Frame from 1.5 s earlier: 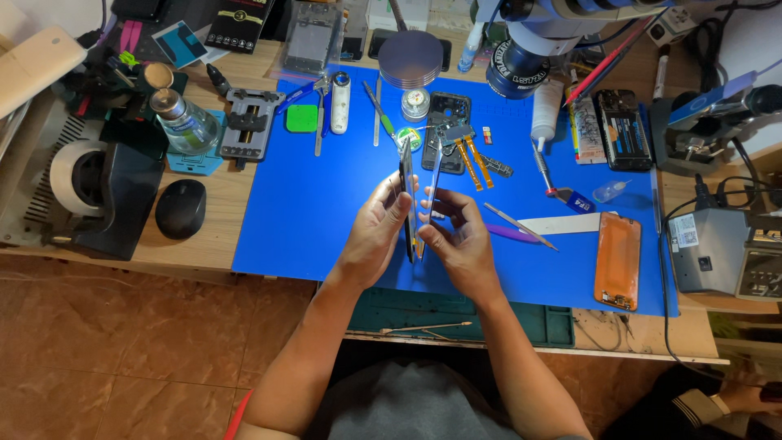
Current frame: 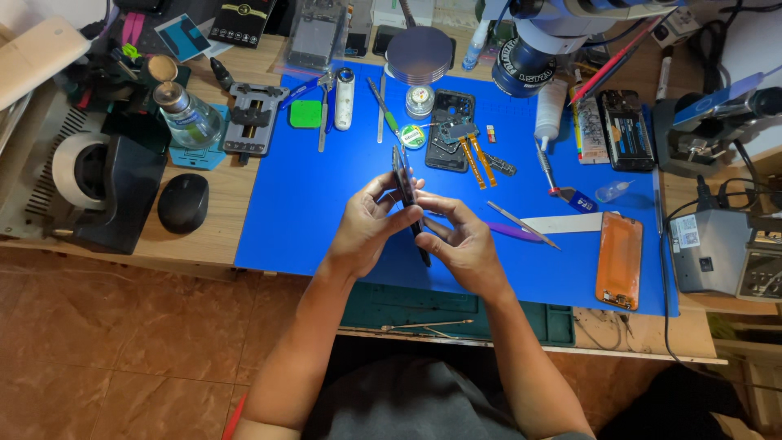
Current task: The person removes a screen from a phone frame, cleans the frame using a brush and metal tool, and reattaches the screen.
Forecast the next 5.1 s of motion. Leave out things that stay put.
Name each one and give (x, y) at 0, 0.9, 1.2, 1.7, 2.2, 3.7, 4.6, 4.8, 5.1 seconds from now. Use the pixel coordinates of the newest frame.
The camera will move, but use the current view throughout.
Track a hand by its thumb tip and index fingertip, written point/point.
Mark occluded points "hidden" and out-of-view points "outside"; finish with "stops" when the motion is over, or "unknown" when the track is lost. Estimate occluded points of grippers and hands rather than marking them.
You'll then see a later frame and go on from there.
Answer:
black phone screen with OG Plus film: (413, 205) (381, 193) (376, 195) (395, 226) (407, 230) hidden hidden hidden hidden
phone frame with silver battery: (407, 203) hidden hidden hidden hidden (398, 175) (386, 184) (382, 164) (377, 140)
left hand: (425, 216)/(411, 173) (357, 176)/(386, 163) (356, 179)/(385, 163) (396, 243)/(403, 202) (398, 218)/(415, 208) (348, 161)/(372, 163) (386, 194)/(366, 160) (379, 170)/(363, 139) (350, 137)/(360, 114)
right hand: (410, 236)/(417, 196) (401, 261)/(411, 203) (396, 260)/(396, 221) (403, 239)/(395, 195) (409, 226)/(405, 186) (447, 214)/(436, 190) (457, 198)/(450, 219) (447, 175)/(446, 197) (430, 150)/(431, 163)

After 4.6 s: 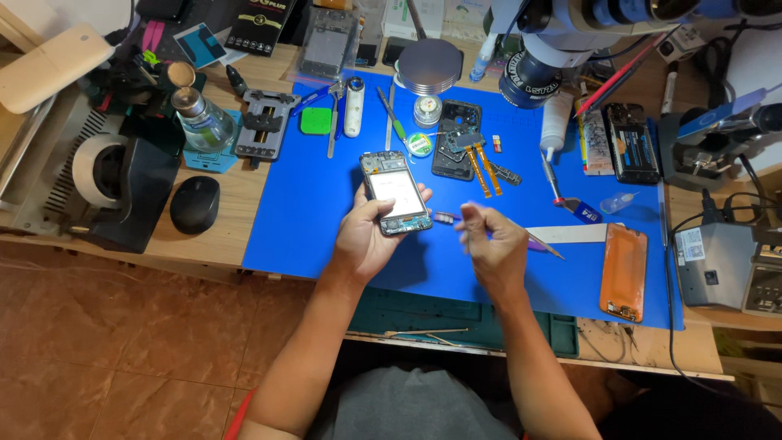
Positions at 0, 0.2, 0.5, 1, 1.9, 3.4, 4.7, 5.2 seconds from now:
black phone screen with OG Plus film: hidden hidden hidden hidden hidden hidden (419, 183) (417, 205)
phone frame with silver battery: (395, 192) (391, 172) (386, 150) (381, 145) (389, 144) (388, 153) (414, 182) hidden
left hand: (395, 202)/(376, 168) (388, 179)/(373, 147) (361, 145)/(371, 124) (357, 141)/(371, 125) (366, 140)/(387, 124) (360, 146)/(380, 129) (432, 190)/(407, 159) (389, 182)/(416, 171)
right hand: (465, 207)/(457, 227) (455, 184)/(453, 206) (438, 160)/(440, 173) (425, 180)/(426, 175) (409, 189)/(409, 179) (427, 168)/(427, 159) (423, 211)/(426, 178) (443, 213)/(426, 194)

